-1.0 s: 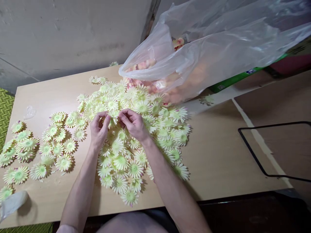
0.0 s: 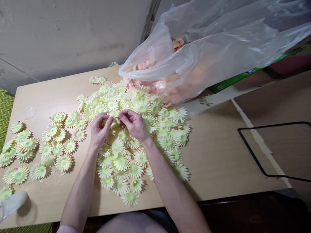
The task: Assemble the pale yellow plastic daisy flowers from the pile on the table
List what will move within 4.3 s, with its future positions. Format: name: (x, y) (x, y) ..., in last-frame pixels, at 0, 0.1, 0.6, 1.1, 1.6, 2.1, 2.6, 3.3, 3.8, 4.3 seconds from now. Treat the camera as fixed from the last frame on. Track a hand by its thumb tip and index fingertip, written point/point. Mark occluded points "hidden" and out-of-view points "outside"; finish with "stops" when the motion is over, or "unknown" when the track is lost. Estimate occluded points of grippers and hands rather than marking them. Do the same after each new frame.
pale yellow daisy petal stack: (115, 116) (115, 116) (115, 116) (112, 117) (112, 117) (99, 115) (114, 117) (111, 117) (111, 115) (115, 119)
left hand: (113, 118)/(112, 119) (112, 117)/(111, 119) (110, 116)/(110, 118) (109, 117)/(109, 117) (112, 118)/(111, 118) (94, 113)/(98, 115) (112, 118)/(113, 118) (107, 119)/(102, 104) (114, 122)/(108, 110) (114, 119)/(115, 115)
right hand: (118, 116)/(118, 118) (118, 116)/(118, 118) (120, 114)/(120, 118) (113, 124)/(115, 123) (115, 121)/(115, 121) (128, 110)/(129, 112) (113, 124)/(116, 119) (115, 123)/(121, 115) (115, 123)/(115, 121) (111, 129)/(114, 124)

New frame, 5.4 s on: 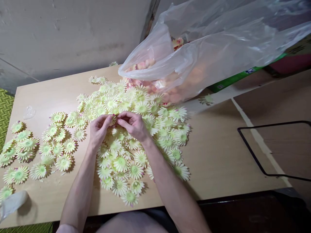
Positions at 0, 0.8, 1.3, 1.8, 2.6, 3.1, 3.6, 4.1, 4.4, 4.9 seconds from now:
pale yellow daisy petal stack: (115, 119) (108, 115) (112, 119) (112, 119) (113, 118) (107, 116) (107, 116) (112, 119) stops
left hand: (112, 118)/(114, 118) (99, 113)/(102, 115) (112, 119)/(112, 114) (112, 119)/(112, 116) (111, 118)/(112, 116) (102, 113)/(102, 118) (99, 112)/(100, 117) (110, 118)/(111, 115) (110, 118)/(111, 117) (110, 118)/(111, 118)

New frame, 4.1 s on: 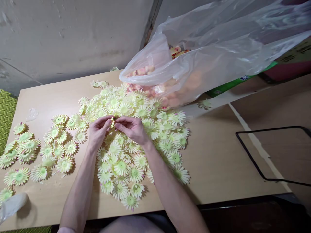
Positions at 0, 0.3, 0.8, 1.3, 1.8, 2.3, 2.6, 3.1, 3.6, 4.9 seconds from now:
right hand: (114, 128)/(114, 123) (114, 127)/(113, 123) (114, 127)/(113, 123) (114, 128)/(112, 123) (113, 129)/(112, 124) (116, 125)/(113, 123) (117, 123)/(113, 122) (116, 125)/(113, 122) (117, 122)/(115, 122) (112, 131)/(112, 123)

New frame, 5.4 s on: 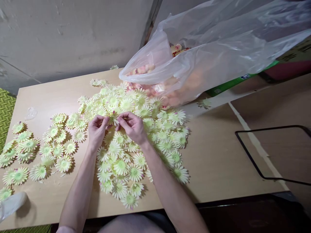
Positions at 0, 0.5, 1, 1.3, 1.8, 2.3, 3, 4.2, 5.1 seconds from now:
pale yellow daisy petal stack: (112, 120) (106, 117) (113, 120) (113, 120) (113, 121) (113, 120) (115, 119) (116, 116) (107, 117)
left hand: (109, 119)/(107, 121) (96, 112)/(101, 115) (112, 121)/(113, 116) (112, 121)/(113, 119) (112, 121)/(113, 121) (112, 121)/(113, 121) (112, 122)/(113, 119) (114, 123)/(114, 115) (102, 115)/(104, 119)
right hand: (118, 121)/(118, 120) (120, 120)/(122, 119) (113, 127)/(112, 123) (113, 126)/(112, 124) (114, 127)/(112, 123) (114, 127)/(112, 123) (119, 119)/(116, 121) (119, 120)/(117, 119) (123, 116)/(123, 120)

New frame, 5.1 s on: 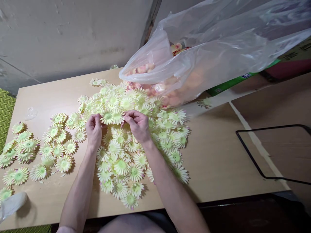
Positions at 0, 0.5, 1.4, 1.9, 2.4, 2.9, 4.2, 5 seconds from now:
pale yellow daisy petal stack: (107, 116) (98, 112) (113, 122) (113, 123) (113, 123) (114, 123) (108, 115) (115, 120)
pale yellow daisy petal layer: (117, 116) (128, 105) stops
left hand: (101, 115)/(104, 119) (90, 113)/(94, 117) (111, 120)/(111, 119) (111, 120)/(111, 120) (112, 121)/(112, 120) (113, 121)/(113, 120) (102, 115)/(101, 118) (113, 120)/(114, 118)
right hand: (123, 116)/(123, 120) (134, 110)/(132, 114) (115, 127)/(113, 123) (114, 129)/(112, 123) (114, 127)/(112, 124) (116, 125)/(113, 124) (125, 119)/(126, 128) (116, 125)/(113, 122)

